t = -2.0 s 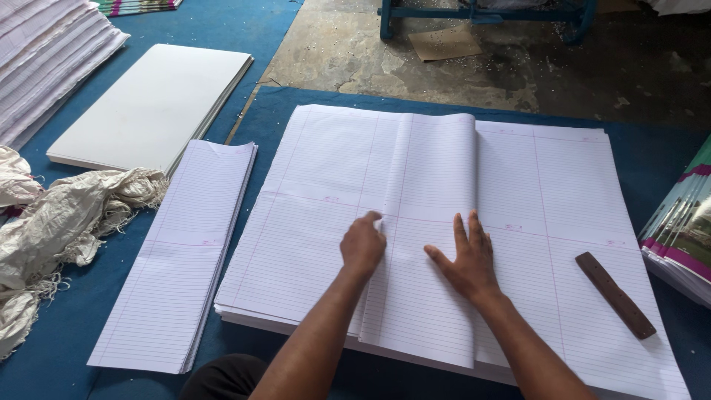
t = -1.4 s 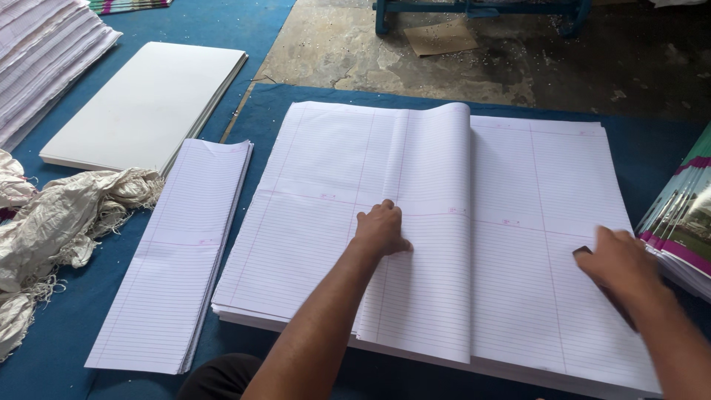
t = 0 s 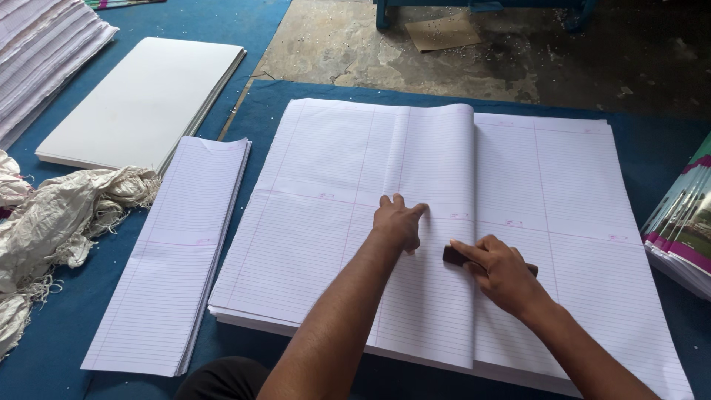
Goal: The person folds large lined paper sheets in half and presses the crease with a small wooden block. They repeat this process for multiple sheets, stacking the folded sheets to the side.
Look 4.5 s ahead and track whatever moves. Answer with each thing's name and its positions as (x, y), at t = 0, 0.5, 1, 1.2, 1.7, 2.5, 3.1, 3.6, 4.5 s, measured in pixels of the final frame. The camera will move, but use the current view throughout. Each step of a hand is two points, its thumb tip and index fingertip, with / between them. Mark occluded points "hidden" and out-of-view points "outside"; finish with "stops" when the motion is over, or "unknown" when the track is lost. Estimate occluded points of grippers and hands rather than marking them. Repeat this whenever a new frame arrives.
dark wooden block: (490, 262) (490, 251) (485, 201) (487, 186) (484, 153) (478, 121) (486, 142) (494, 179) (486, 240)
folded bundle of lined sheets: (429, 233) (430, 228) (430, 223) (430, 223) (430, 221) (431, 217) (429, 216) (428, 220) (428, 222)
left hand: (408, 251)/(424, 206) (406, 251)/(426, 204) (405, 248)/(426, 204) (406, 246)/(426, 202) (403, 239)/(425, 199) (402, 225)/(422, 196) (401, 226)/(423, 199) (401, 231)/(423, 206) (409, 285)/(418, 217)
right hand: (465, 267)/(452, 243) (470, 258)/(456, 235) (466, 205)/(459, 185) (466, 190)/(463, 171) (467, 157)/(467, 138) (470, 124)/(479, 110) (471, 144)/(476, 126) (470, 180)/(471, 160) (462, 242)/(452, 219)

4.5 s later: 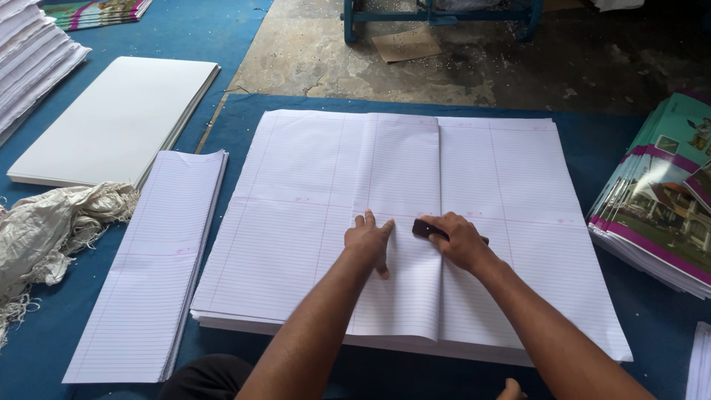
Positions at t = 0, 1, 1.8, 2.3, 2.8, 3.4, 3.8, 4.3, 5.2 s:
dark wooden block: (450, 234) (459, 300) (458, 315) (573, 259) (632, 287) (628, 319) stops
folded bundle of lined sheets: (400, 222) (401, 221) (399, 223) (399, 221) (400, 222) (400, 224) (400, 224) (396, 220) (456, 199)
left hand: (385, 282)/(391, 218) (385, 277)/(384, 221) (382, 279)/(382, 221) (382, 279)/(382, 221) (382, 280)/(382, 221) (383, 281)/(382, 222) (397, 274)/(405, 260) (446, 266)/(420, 228) (448, 173)/(442, 154)
right hand: (432, 239)/(422, 218) (440, 308)/(420, 289) (448, 321)/(427, 308) (558, 248)/(550, 225) (625, 277)/(630, 261) (605, 264)/(618, 260) (521, 244)/(528, 232) (486, 259)/(492, 247) (482, 224)/(468, 241)

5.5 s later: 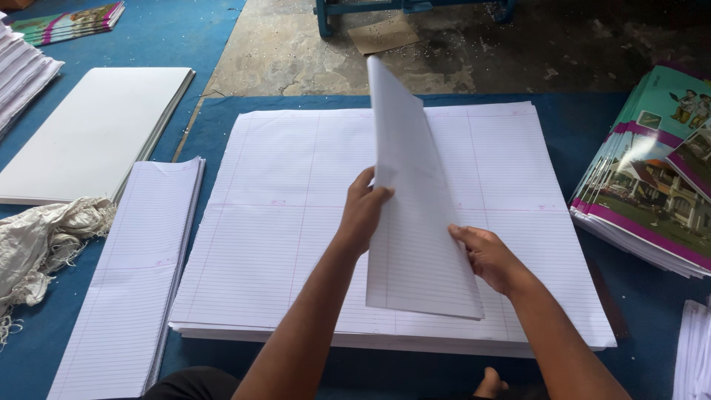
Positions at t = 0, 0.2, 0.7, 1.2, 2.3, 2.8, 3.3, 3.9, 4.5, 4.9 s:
folded bundle of lined sheets: (416, 200) (403, 209) (386, 221) (308, 203) (131, 263) (133, 277) (142, 276) (136, 270) stops
left hand: (388, 192)/(387, 171) (366, 220)/(362, 205) (349, 244)/(336, 223) (263, 225)/(253, 196) (80, 299)/(70, 275) (89, 305)/(76, 286) (92, 292)/(67, 273) (208, 262)/(212, 248) (313, 273)/(328, 258) (384, 291)/(390, 264)
right hand: (453, 225)/(446, 242) (437, 239)/(443, 252) (405, 269)/(416, 255) (313, 250)/(326, 237) (119, 324)/(141, 300) (133, 344)/(165, 307) (83, 332)/(115, 303) (266, 256)/(276, 245) (392, 284)/(399, 258) (482, 285)/(490, 259)

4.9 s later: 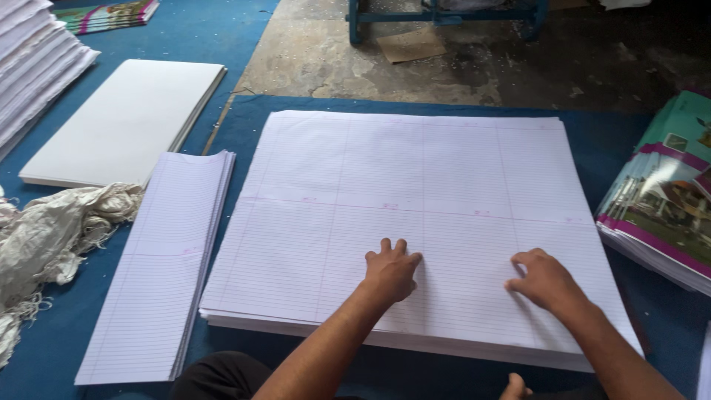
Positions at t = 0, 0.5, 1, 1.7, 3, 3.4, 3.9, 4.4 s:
bunch of large unfolded lined sheets: (416, 220) (416, 220) (397, 217) (393, 218) (384, 218) stops
left hand: (411, 285)/(416, 260) (471, 297)/(474, 266) (499, 299)/(499, 276) (512, 308)/(511, 285) (530, 234)/(534, 243) unknown
right hand: (506, 287)/(514, 262) (593, 303)/(613, 293) (609, 312)/(612, 313) (611, 311)/(619, 309) (590, 338)/(610, 351) (599, 345)/(615, 351) (606, 344)/(622, 350) (609, 345)/(625, 349)

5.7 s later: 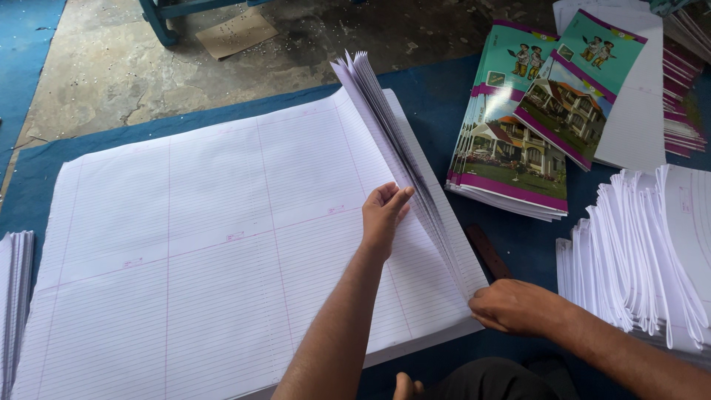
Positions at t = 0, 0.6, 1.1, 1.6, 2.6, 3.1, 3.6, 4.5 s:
left hand: (411, 188)/(396, 186) (408, 189)/(396, 186) (414, 196)/(413, 204) (417, 206)/(378, 172) (414, 199)/(416, 208) (414, 204)/(404, 179) (418, 192)/(410, 187) (418, 193)/(409, 189)

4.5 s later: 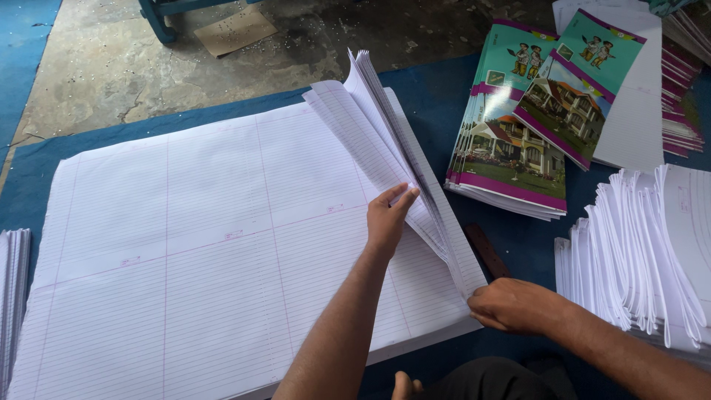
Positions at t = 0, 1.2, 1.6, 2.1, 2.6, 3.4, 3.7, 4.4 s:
left hand: (417, 191)/(408, 187) (412, 191)/(411, 199) (413, 191)/(413, 200) (407, 195)/(408, 181) (413, 186)/(408, 186) (409, 191)/(409, 207) (405, 200)/(398, 187) (411, 182)/(414, 194)

